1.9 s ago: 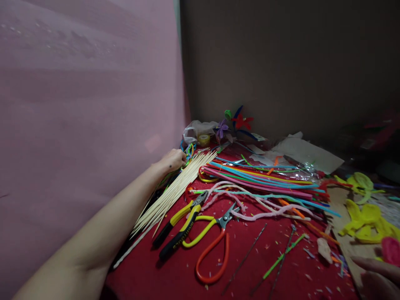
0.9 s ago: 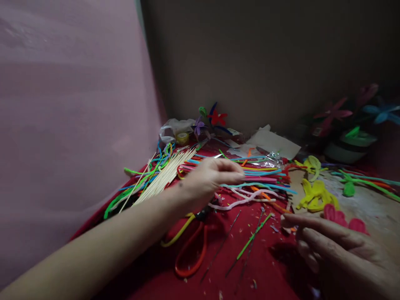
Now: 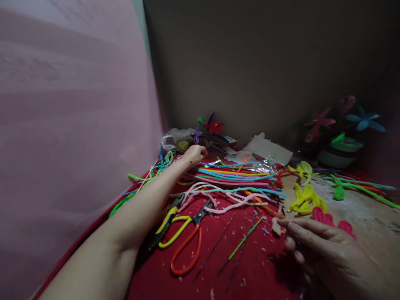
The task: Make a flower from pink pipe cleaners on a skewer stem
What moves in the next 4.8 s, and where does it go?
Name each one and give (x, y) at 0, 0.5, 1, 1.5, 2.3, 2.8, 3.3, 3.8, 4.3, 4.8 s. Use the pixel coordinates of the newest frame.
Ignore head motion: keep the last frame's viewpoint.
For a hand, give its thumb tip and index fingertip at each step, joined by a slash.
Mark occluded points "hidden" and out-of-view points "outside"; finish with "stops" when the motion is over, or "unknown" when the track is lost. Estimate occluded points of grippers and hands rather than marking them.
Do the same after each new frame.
left hand: (204, 156)/(207, 156) (196, 163)/(196, 163) (194, 161)/(196, 162) (198, 162)/(199, 162) (255, 167)/(250, 173) (313, 208)/(305, 216) (308, 213)/(304, 213) (302, 219)/(296, 217) (296, 220)/(292, 218) (291, 215)/(289, 217)
right hand: (287, 226)/(279, 223) (285, 224)/(281, 227) (284, 223)/(280, 225) (284, 223)/(279, 225) (291, 216)/(280, 215) (304, 218)/(291, 216) (301, 220)/(295, 224) (295, 224)/(288, 228) (292, 226)/(287, 231) (297, 223)/(284, 228)

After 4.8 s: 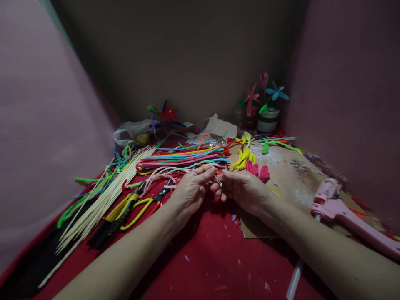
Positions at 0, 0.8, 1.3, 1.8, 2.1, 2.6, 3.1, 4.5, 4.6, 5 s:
scissors with red and yellow handles: (149, 206) (149, 206) (149, 206) (149, 206) (149, 206) (149, 206) (149, 206) (140, 210) (127, 206) (134, 233)
short thin white stem: (219, 182) (238, 157) (252, 138) (260, 118) (247, 139) (241, 144) (242, 144) hidden hidden hidden
left hand: (218, 170)/(219, 172) (216, 171)/(217, 170) (174, 152)/(175, 149) (171, 171)/(171, 170) (174, 177)/(174, 178) (172, 189)/(173, 193) (174, 193)/(171, 198) (146, 212)/(149, 200) (142, 204)/(143, 195) (149, 227)/(153, 231)
right hand: (223, 175)/(216, 182) (220, 179)/(218, 180) (250, 149)/(254, 147) (254, 136)/(258, 133) (243, 151)/(245, 152) (239, 156)/(241, 156) (239, 156)/(240, 157) (228, 171)/(227, 169) stops

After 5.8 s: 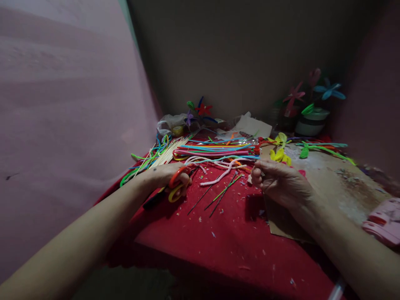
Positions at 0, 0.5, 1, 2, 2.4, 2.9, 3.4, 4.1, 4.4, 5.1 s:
scissors with red and yellow handles: (181, 182) (183, 179) (181, 180) (192, 180) stops
short pink pipe cleaner piece: hidden hidden (211, 174) (235, 168) (247, 165) (245, 168) (242, 169) (241, 169) (240, 167) (244, 174)
left hand: (190, 185)/(183, 195) (196, 182)/(188, 186) (193, 181)/(185, 184) (214, 166)/(211, 168) (255, 171)/(250, 162) (249, 174)/(247, 170) (246, 172)/(244, 170) (246, 173)/(245, 171) (247, 173)/(245, 171) (243, 176)/(243, 178)
right hand: (260, 165)/(258, 165) (259, 166)/(258, 166) (258, 167)/(256, 167) (254, 167)/(251, 167) (253, 166)/(249, 167) (246, 171)/(246, 176) (246, 173)/(243, 175) (245, 173)/(246, 177) (245, 174)/(246, 177) (248, 178)/(248, 180)

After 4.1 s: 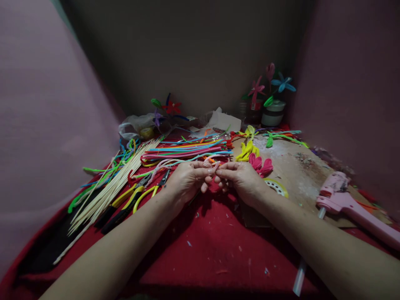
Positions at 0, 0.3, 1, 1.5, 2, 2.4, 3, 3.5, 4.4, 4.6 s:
short pink pipe cleaner piece: (213, 167) (212, 166) (217, 172) (215, 172) (216, 172) (218, 174) (218, 174) (215, 175) stops
left hand: (217, 172)/(216, 170) (217, 172)/(216, 169) (215, 176)/(216, 177) (213, 175)/(215, 179) (213, 176)/(213, 184) (214, 177)/(215, 184) (215, 182)/(217, 183) (210, 178)/(216, 183) (219, 181)/(220, 177) (217, 181)/(219, 174)
right hand: (216, 172)/(217, 176) (216, 173)/(217, 176) (219, 177)/(220, 179) (215, 174)/(217, 177) (216, 180)/(218, 179) (218, 181)/(219, 179) (218, 179)/(222, 180) (214, 181)/(218, 178) (214, 174)/(218, 178) (214, 175)/(217, 178)

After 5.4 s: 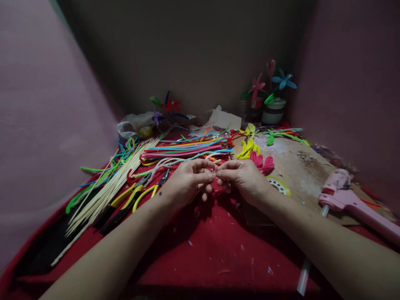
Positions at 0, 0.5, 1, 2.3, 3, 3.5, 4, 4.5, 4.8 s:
left hand: (219, 178)/(218, 170) (217, 173)/(216, 165) (214, 167)/(211, 174) (213, 175)/(215, 180) (213, 179)/(209, 185) (215, 174)/(217, 164) (215, 173)/(212, 177) (217, 176)/(219, 163) (215, 175)/(212, 182)
right hand: (217, 175)/(219, 177) (215, 175)/(221, 184) (214, 176)/(218, 181) (216, 180)/(220, 180) (218, 180)/(216, 186) (217, 170)/(222, 174) (216, 174)/(219, 179) (218, 171)/(221, 175) (219, 176)/(216, 181)

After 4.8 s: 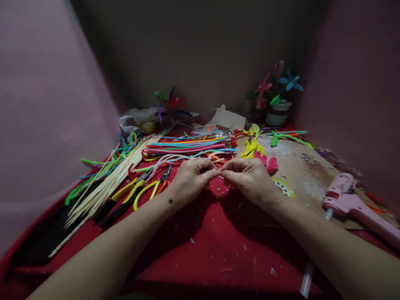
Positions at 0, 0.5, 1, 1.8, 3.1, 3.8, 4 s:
short pink pipe cleaner piece: (221, 172) (221, 169) (218, 174) (218, 176) (230, 160) (251, 139) (244, 151)
left hand: (220, 172)/(216, 180) (217, 166)/(217, 157) (219, 178)/(214, 183) (216, 179)/(212, 183) (217, 164)/(212, 171) (207, 174)/(205, 181) (207, 172)/(204, 180)
right hand: (223, 174)/(220, 178) (224, 170)/(224, 176) (224, 176)/(218, 182) (221, 177)/(216, 181) (231, 153)/(234, 159) (253, 130)/(256, 134) (243, 145)/(246, 150)

